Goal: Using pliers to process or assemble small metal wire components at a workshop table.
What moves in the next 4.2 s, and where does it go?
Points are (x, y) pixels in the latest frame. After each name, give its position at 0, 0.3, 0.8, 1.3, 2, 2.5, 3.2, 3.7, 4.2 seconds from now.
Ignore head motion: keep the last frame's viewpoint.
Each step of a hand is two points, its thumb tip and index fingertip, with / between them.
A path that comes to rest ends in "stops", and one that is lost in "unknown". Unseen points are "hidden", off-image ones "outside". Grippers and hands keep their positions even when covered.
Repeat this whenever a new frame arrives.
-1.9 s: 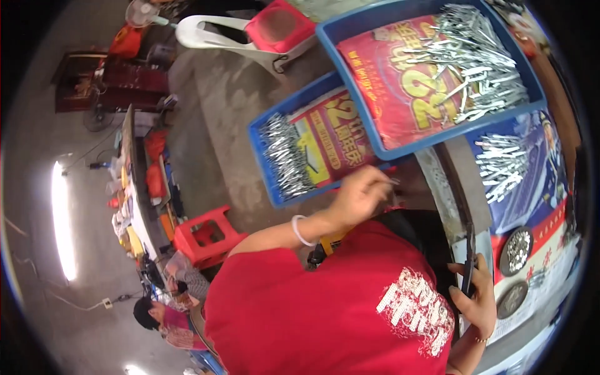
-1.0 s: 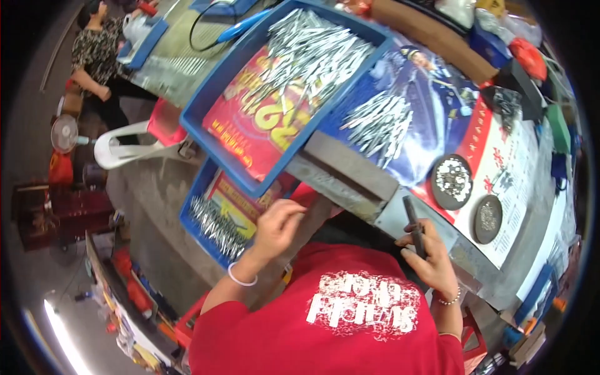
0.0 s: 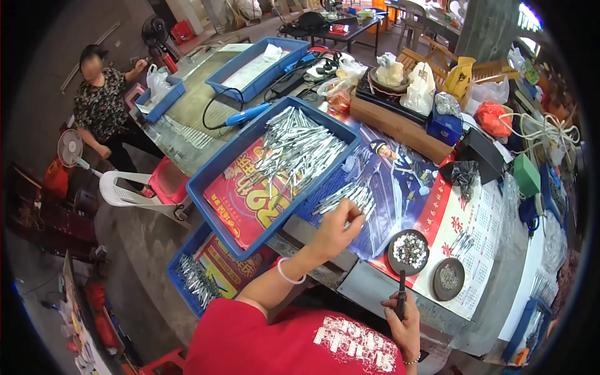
black pliers: (401, 296) (392, 291) (377, 269) (367, 268) (372, 290) (372, 289) (368, 289) (369, 285) (366, 293)
thin silver metal clip: (349, 214) (343, 242) (347, 252) (345, 250) (351, 253) (352, 261) stops
left hand: (361, 219)/(356, 216) (346, 245)/(348, 238) (346, 252)/(348, 249) (344, 250)/(344, 249) (347, 254)/(348, 258) (348, 262)/(348, 267) (349, 261)/(348, 265) (346, 258)/(345, 262) (347, 261)/(343, 266)
right hand: (388, 312)/(387, 306) (376, 305)/(377, 298) (368, 288)/(370, 277) (367, 288)/(369, 277) (363, 315)/(380, 303) (367, 320)/(379, 300) (360, 330)/(358, 307) (365, 314)/(376, 298) (360, 327)/(355, 307)

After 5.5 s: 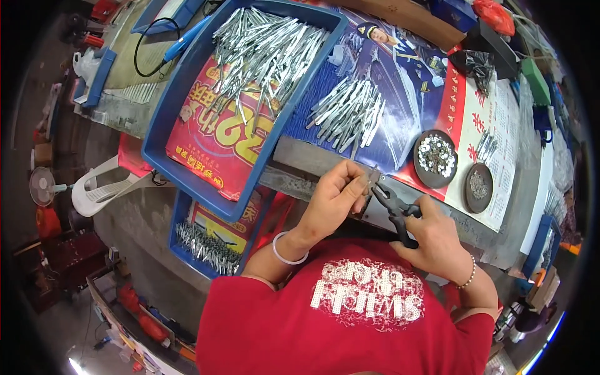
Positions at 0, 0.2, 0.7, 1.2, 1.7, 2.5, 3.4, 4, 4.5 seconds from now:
black pliers: (397, 208) (397, 209) (393, 214) (414, 214) (415, 214) hidden (393, 211) (423, 207) (459, 223)
thin silver metal clip: (371, 179) (373, 181) (371, 183) (359, 175) (403, 207) (404, 204) (382, 229) (204, 262) hidden
left hand: (365, 178)/(365, 183) (368, 182)/(367, 188) (367, 184)/(365, 189) (355, 176)/(357, 174) (400, 207)/(409, 192) (399, 210)/(405, 194) (365, 240)/(366, 235) (207, 258)/(206, 258) (207, 259)/(204, 255)
right hand: (397, 252)/(406, 234) (398, 246)/(410, 229) (401, 252)/(401, 235) (415, 236)/(420, 223) (411, 221)/(418, 206) (404, 202)/(410, 206) (399, 226)/(400, 222) (425, 222)/(438, 199) (460, 247)/(456, 215)

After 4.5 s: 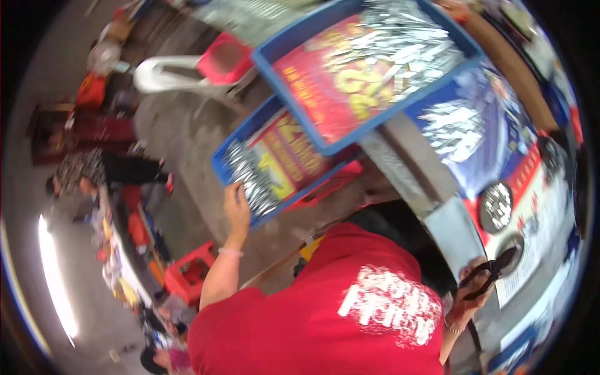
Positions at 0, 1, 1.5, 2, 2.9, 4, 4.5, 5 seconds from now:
black pliers: (490, 271) (483, 273) (478, 244) (478, 231) (475, 230) (458, 228) (455, 225) (452, 229)
thin silver metal clip: hidden hidden (466, 171) (466, 190) (458, 183) (458, 190) (457, 188) (452, 194)
left hand: (246, 188)/(245, 183) (476, 159)/(476, 155) (459, 180)/(473, 166) (460, 191)/(467, 187) (454, 180)/(455, 180) (457, 188)/(453, 193) (453, 182)/(449, 189) (451, 191)/(445, 194)
right hand: (482, 292)/(490, 264) (465, 279)/(483, 265) (458, 255)/(465, 253) (459, 240)/(467, 232) (462, 246)/(474, 242) (447, 262)/(458, 243) (438, 263)/(455, 247) (443, 262)/(452, 250)

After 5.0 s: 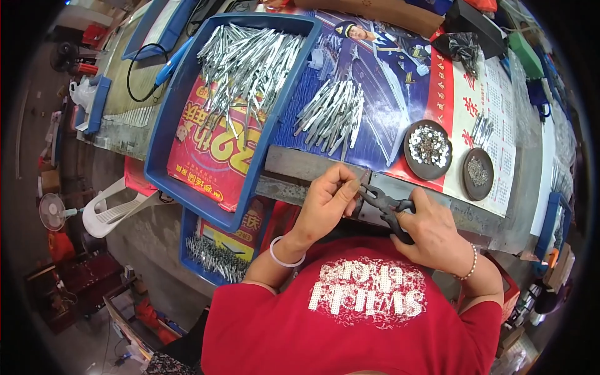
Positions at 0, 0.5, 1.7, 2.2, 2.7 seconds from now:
thin silver metal clip: (361, 184) (361, 181) (396, 194) (387, 193) hidden
left hand: (357, 182)/(355, 188) (356, 178)/(356, 185) (388, 201)/(399, 184) (378, 213)/(378, 199) (240, 250)/(238, 246)
right hand: (399, 241)/(402, 224) (394, 246)/(401, 221) (399, 201)/(404, 196) (402, 185)/(396, 177) (347, 231)/(350, 225)

